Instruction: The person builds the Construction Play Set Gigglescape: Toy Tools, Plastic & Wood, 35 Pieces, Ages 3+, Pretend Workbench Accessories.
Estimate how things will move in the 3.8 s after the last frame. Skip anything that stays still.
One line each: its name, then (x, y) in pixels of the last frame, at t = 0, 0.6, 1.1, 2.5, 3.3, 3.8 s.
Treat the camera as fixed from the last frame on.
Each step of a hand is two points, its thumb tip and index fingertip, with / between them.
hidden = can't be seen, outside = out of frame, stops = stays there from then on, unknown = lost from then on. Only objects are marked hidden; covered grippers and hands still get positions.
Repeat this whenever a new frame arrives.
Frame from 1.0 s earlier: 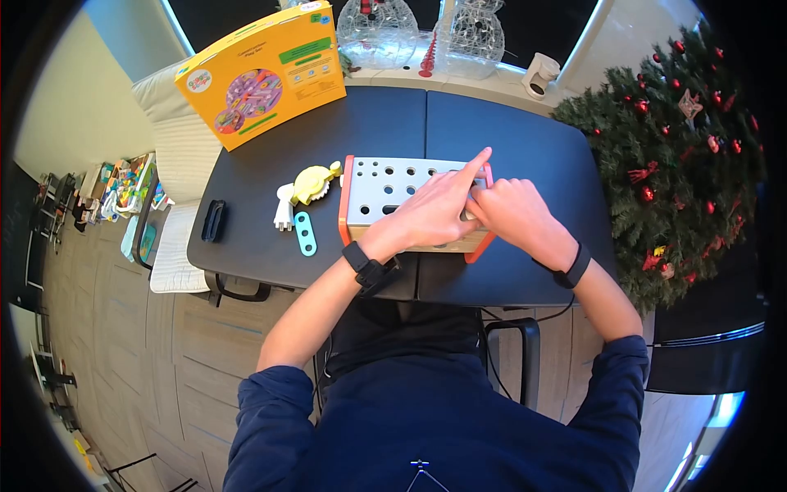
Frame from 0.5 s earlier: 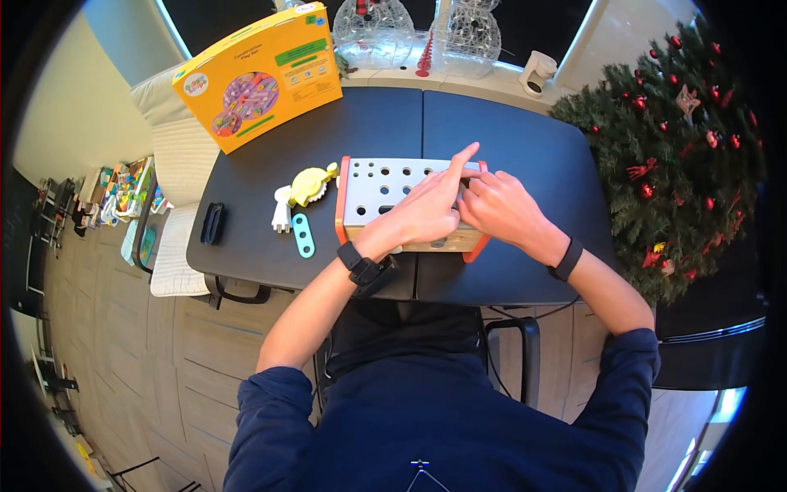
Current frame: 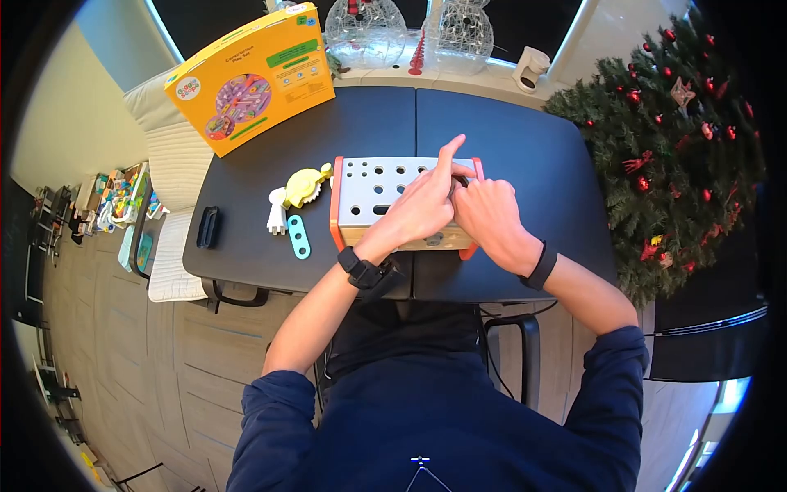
yellow toy circular saw with white mount: (303, 187) (303, 187) (303, 187) (346, 165) stops
teal three-hole strip: (298, 236) (298, 236) (298, 236) (298, 236) (294, 244) (324, 205)
left hand: (439, 200)/(461, 137) (439, 199)/(465, 146) (284, 177)/(289, 160) (362, 165)/(358, 134) (282, 252)/(289, 235) (321, 219)/(316, 193)
right hand: (468, 203)/(473, 204) (468, 198)/(471, 204) (457, 189)/(469, 213) (454, 190)/(469, 215) (455, 204)/(484, 218) (413, 216)/(420, 200)

